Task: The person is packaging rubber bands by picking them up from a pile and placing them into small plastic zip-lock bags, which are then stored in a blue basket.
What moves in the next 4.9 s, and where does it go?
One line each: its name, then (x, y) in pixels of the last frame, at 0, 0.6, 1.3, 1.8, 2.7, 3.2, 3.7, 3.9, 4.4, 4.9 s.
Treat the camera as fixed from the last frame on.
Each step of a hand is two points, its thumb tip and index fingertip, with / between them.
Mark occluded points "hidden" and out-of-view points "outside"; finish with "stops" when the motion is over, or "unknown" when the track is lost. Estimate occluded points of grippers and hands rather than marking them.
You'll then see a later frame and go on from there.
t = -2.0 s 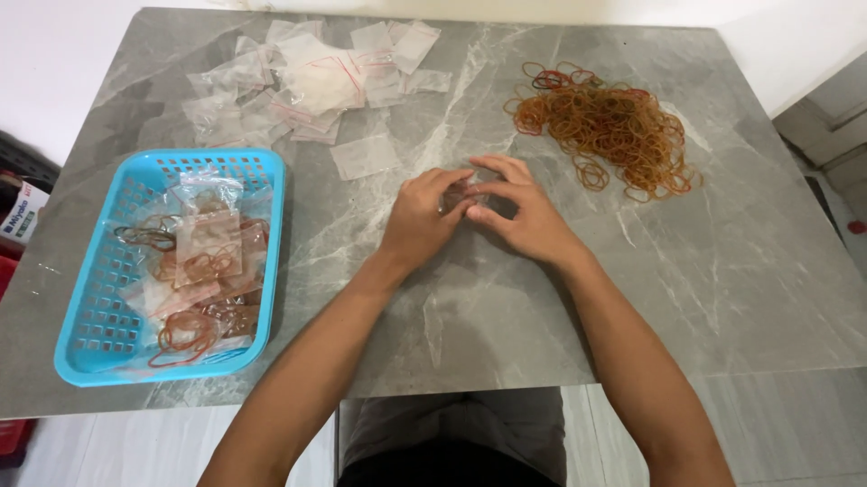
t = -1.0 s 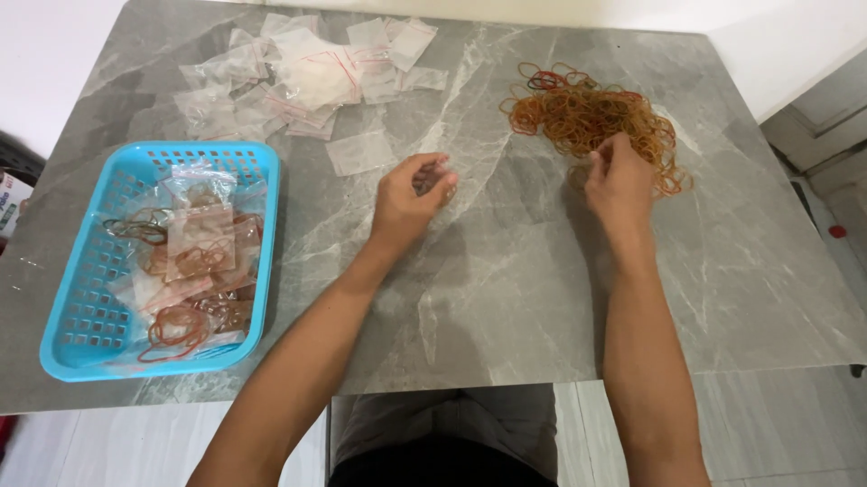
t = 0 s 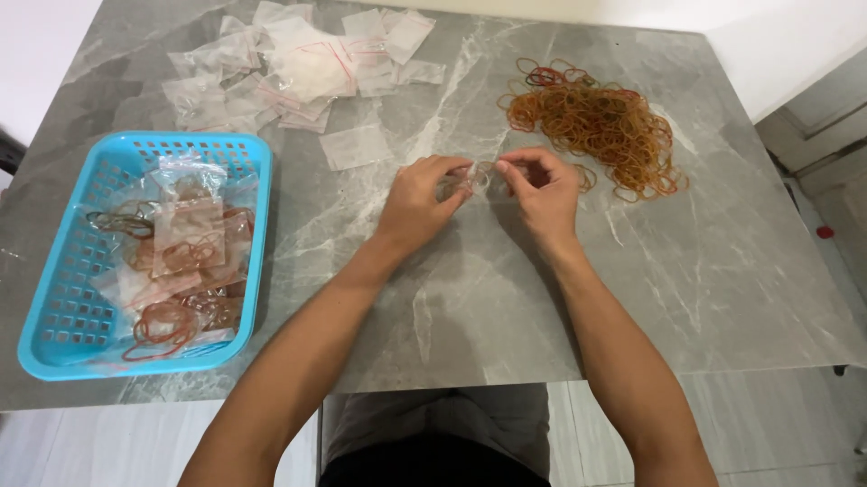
small clear zip-lock bag: (457, 181) (460, 186) (463, 187) (464, 199) (465, 211) (463, 215) (467, 202) (462, 197) (464, 204) (445, 183)
tan rubber band: (481, 174) (462, 186) (462, 191) (461, 207) (461, 225) (459, 227) hidden hidden hidden (444, 196)
left hand: (466, 193)/(471, 164) (465, 198)/(470, 169) (483, 205)/(475, 159) (470, 180)/(471, 175) (472, 184)/(473, 182) (474, 191)/(475, 191) (468, 170)/(468, 184) (463, 171)/(461, 184) (471, 188)/(466, 190) (429, 141)/(433, 160)
right hand: (496, 162)/(503, 157) (458, 205)/(456, 195) (477, 180)/(470, 187) (484, 187)/(484, 183) (474, 192)/(478, 181) (473, 195)/(476, 193) (479, 190)/(487, 210) (467, 188)/(464, 208) (461, 200)/(462, 207) (454, 170)/(451, 173)

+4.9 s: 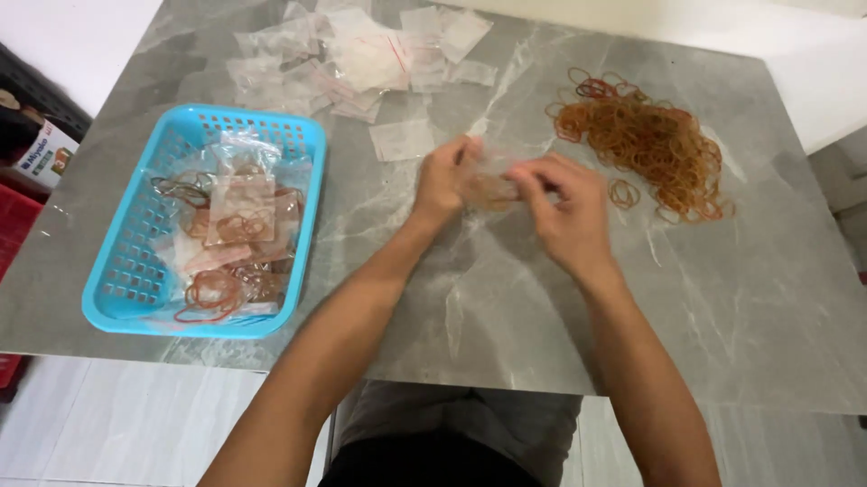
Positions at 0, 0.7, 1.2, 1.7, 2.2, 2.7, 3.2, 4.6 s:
small clear zip-lock bag: (490, 183) (208, 212) (225, 172) stops
small clear zip-lock bag: (402, 139) (402, 139) (399, 141) (395, 142) (483, 153) (505, 184) stops
left hand: (478, 140)/(478, 160) (494, 170)/(495, 189) (500, 166)/(497, 188) (509, 186)/(501, 197) (512, 201)/(501, 201) (513, 166)/(509, 177) (507, 169)/(501, 188) (498, 180)/(497, 182)
right hand: (510, 169)/(506, 172) (220, 231)/(219, 248) (324, 151)/(290, 147) (392, 163)/(397, 158) (511, 154)/(507, 144) (509, 182)/(511, 173) (513, 188)/(510, 175) (524, 180)/(525, 174)

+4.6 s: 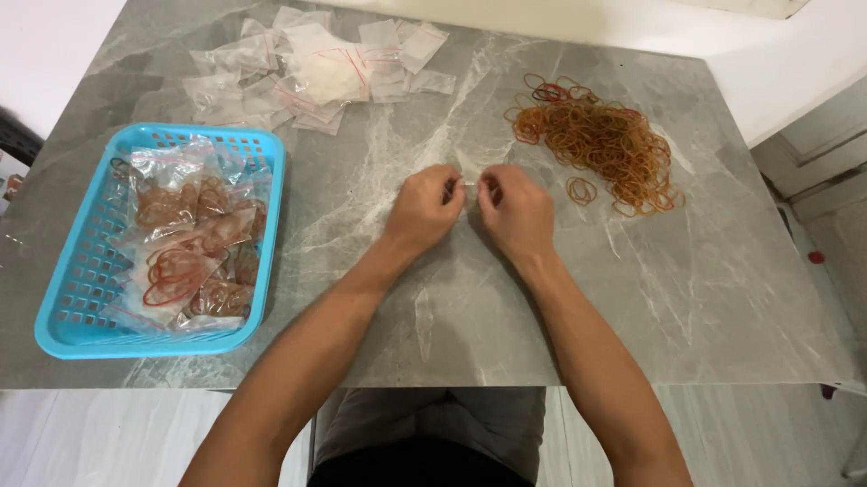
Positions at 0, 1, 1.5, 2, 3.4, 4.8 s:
tan rubber band: (581, 191) (581, 191) (579, 186) (580, 190) (485, 188) hidden
left hand: (459, 185)/(458, 187) (492, 207)/(491, 161) (483, 187)/(478, 157) (482, 190)/(479, 164) (483, 201)/(486, 172) (476, 202)/(487, 162)
right hand: (483, 183)/(484, 177) (499, 172)/(503, 171) (580, 172)/(589, 169) (595, 177)/(598, 179) (479, 191)/(483, 184) (481, 192)/(480, 187)

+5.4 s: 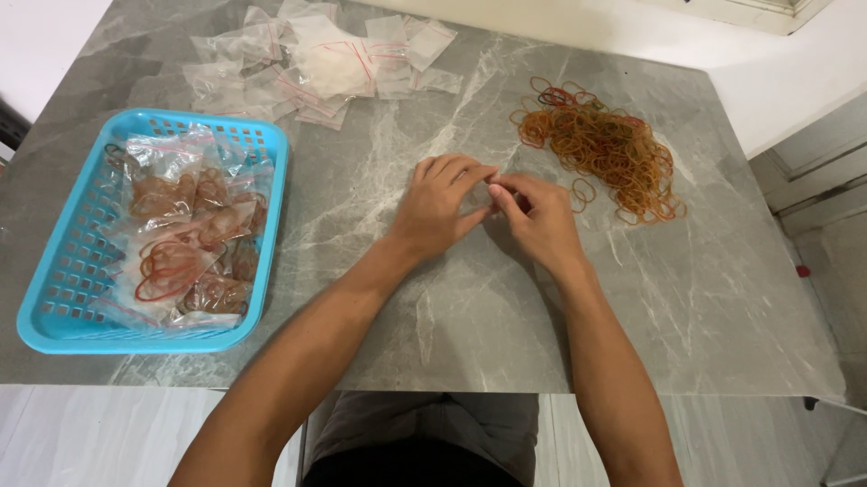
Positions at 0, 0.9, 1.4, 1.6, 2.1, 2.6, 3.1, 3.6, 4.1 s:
tan rubber band: (578, 199) (578, 199) (578, 190) (571, 187) (543, 180) (487, 192) hidden hidden hidden
left hand: (487, 210)/(495, 171) (483, 192)/(482, 163) (482, 191)/(484, 164) (483, 192)/(485, 164) (486, 199)/(490, 168) stops
right hand: (490, 186)/(485, 180) (556, 204)/(581, 205) (576, 198)/(584, 197) (561, 193)/(572, 182) (549, 167)/(550, 180) (487, 191)/(486, 198) (491, 187)/(476, 210) (512, 172)/(498, 186) (573, 191)/(592, 191)

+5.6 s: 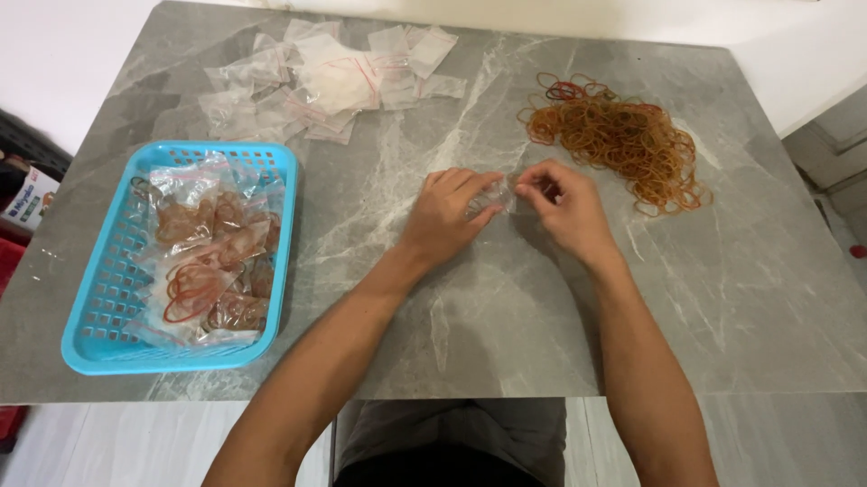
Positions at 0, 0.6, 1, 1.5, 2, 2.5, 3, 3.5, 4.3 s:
tan rubber band: (512, 189) (495, 200) hidden hidden hidden hidden hidden hidden hidden
right hand: (516, 190)/(520, 184) (496, 208)/(486, 211) (498, 205)/(490, 207) (496, 201)/(490, 199) (496, 200)/(499, 190) (486, 210)/(495, 207) (493, 201)/(492, 212) (505, 198)/(505, 191) (640, 188)/(643, 193)

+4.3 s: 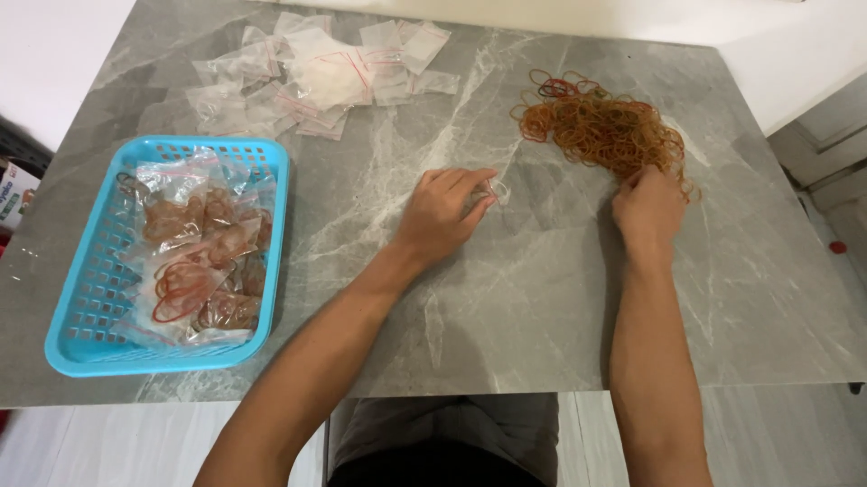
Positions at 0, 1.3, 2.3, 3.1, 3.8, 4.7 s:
small clear zip-lock bag: (489, 192) (487, 195) (488, 196) (492, 196) (490, 201) (502, 209)
tan rubber band: hidden (601, 168) (597, 173) (511, 180) (496, 200) hidden
left hand: (489, 199)/(495, 172) (491, 202)/(498, 177) (492, 201)/(498, 179) (493, 203)/(498, 179) (495, 212)/(504, 182) (499, 242)/(510, 179)
right hand: (630, 185)/(633, 190) (604, 159)/(608, 162) (609, 157)/(597, 165) (513, 181)/(517, 183) (494, 207)/(491, 212) (510, 202)/(526, 202)

